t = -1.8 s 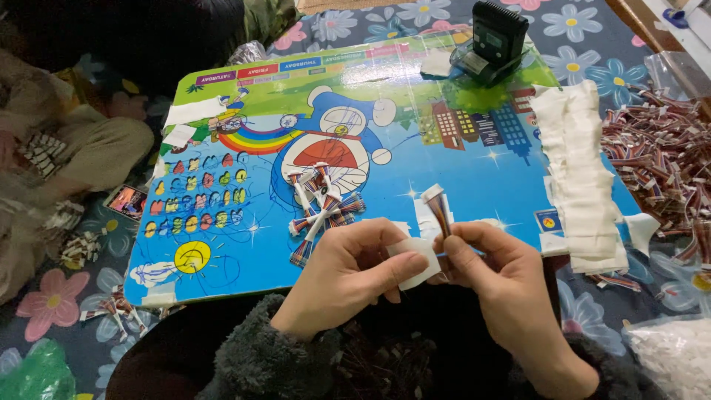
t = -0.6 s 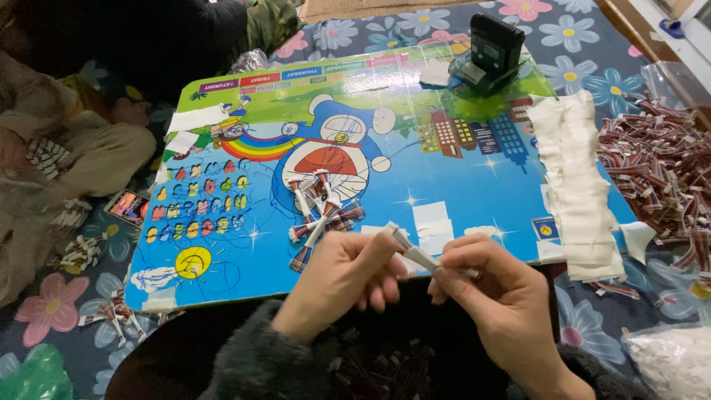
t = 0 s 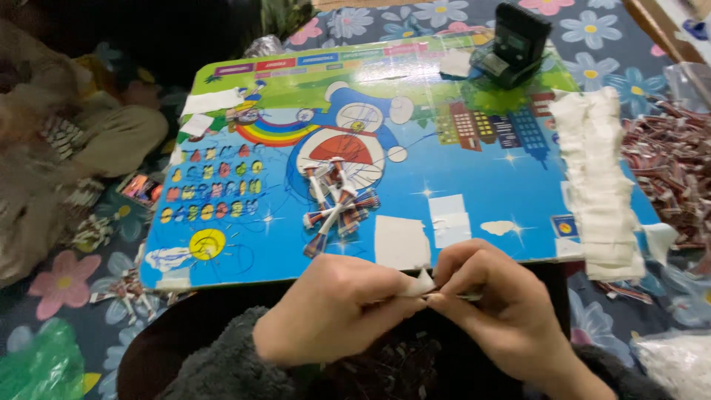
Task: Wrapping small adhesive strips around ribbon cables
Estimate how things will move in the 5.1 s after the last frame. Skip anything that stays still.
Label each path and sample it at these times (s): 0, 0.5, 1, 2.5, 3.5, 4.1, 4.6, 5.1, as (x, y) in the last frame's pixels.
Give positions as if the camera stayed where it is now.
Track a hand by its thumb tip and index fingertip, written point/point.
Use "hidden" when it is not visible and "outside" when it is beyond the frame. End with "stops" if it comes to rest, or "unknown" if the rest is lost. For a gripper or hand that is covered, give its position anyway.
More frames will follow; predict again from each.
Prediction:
multicolored ribbon cable with white connectors: (428, 296) (408, 299) (407, 294) (321, 180) stops
white adhesive strip: (419, 286) (413, 295) (407, 293) (315, 180) stops
multicolored ribbon cable with white connectors: hidden hidden hidden hidden (428, 304) (427, 303) (445, 310) (503, 260)
left hand: (421, 306)/(415, 301) (415, 298)/(405, 298) (411, 293)/(393, 297) (349, 231)/(328, 225) (319, 205)/(312, 228) (415, 286)/(432, 263) (447, 305)/(452, 306) (441, 209)/(429, 213)
right hand: (436, 299)/(449, 301) (425, 302)/(419, 294) (426, 299)/(413, 290) (395, 363)/(390, 360) (458, 298)/(464, 299) (437, 307)/(417, 313) (454, 321)/(434, 327) (507, 264)/(493, 266)

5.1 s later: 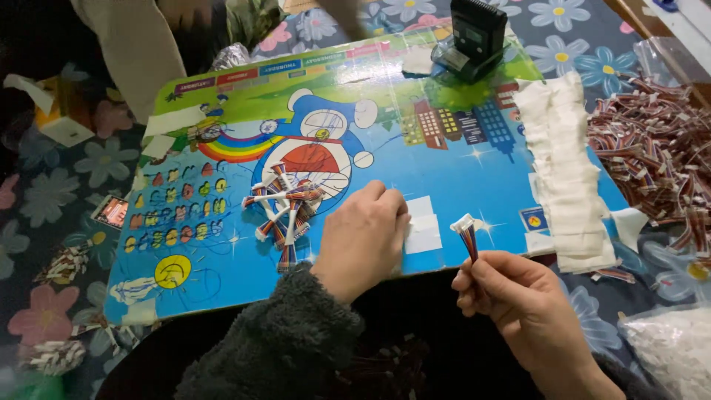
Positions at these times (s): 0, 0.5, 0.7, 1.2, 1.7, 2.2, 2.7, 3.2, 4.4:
multicolored ribbon cable with white connectors: (475, 261) (476, 253) (483, 251) (461, 270) (412, 282) (413, 292) (405, 317) (388, 318) (217, 219)
white adhesive strip: (423, 233) (423, 233) (433, 234) (424, 284) (411, 292) (413, 287) (400, 309) (390, 317) (218, 219)
left hand: (409, 215)/(397, 219) (418, 220)/(400, 220) (430, 229)/(414, 244) (426, 279)/(404, 209) (425, 280)/(400, 297) (405, 272)/(382, 302) (409, 329)/(380, 328) (400, 325)/(377, 323) (263, 210)/(199, 161)
right hand: (479, 266)/(466, 268) (479, 259)/(467, 263) (484, 259)/(470, 259) (469, 275)/(457, 268) (426, 293)/(410, 281) (427, 303)/(434, 305) (423, 319)/(407, 289) (417, 315)/(406, 308) (346, 357)/(347, 323)

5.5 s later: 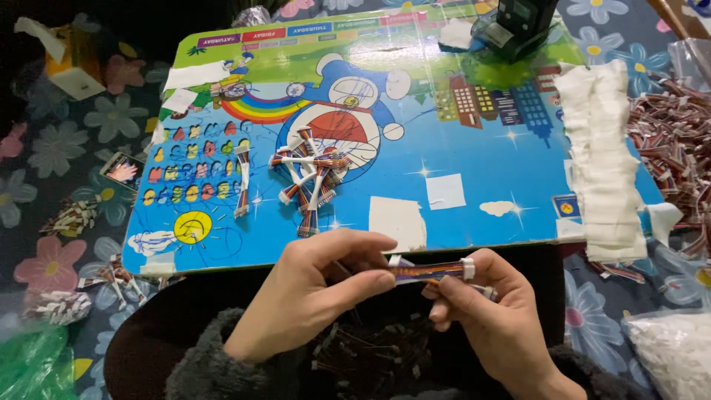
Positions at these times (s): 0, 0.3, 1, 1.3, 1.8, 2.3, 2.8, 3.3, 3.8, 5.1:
multicolored ribbon cable with white connectors: (431, 270) (423, 286) (434, 290) (441, 307) (500, 240) (508, 236) (533, 227) (511, 258) (472, 245) (450, 290)
white adhesive strip: (446, 191) (446, 191) (446, 191) (446, 191) (446, 191) (454, 190) (500, 230) (461, 246) (455, 264) (444, 280)
left hand: (391, 280)/(397, 247) (388, 274)/(397, 264) (426, 266)/(428, 280) (449, 307)/(449, 306) (433, 179)/(419, 178) (445, 182)/(430, 190) (476, 221)/(465, 240) (465, 242)/(457, 180) (479, 257)/(459, 263) (446, 301)/(418, 303)
right hand: (445, 281)/(460, 282) (434, 303)/(423, 293) (441, 292)/(431, 307) (450, 322)/(433, 335) (505, 248)/(486, 248) (513, 246)/(497, 243) (535, 234)/(513, 221) (515, 263)/(500, 274) (476, 261)/(463, 246) (455, 297)/(464, 298)

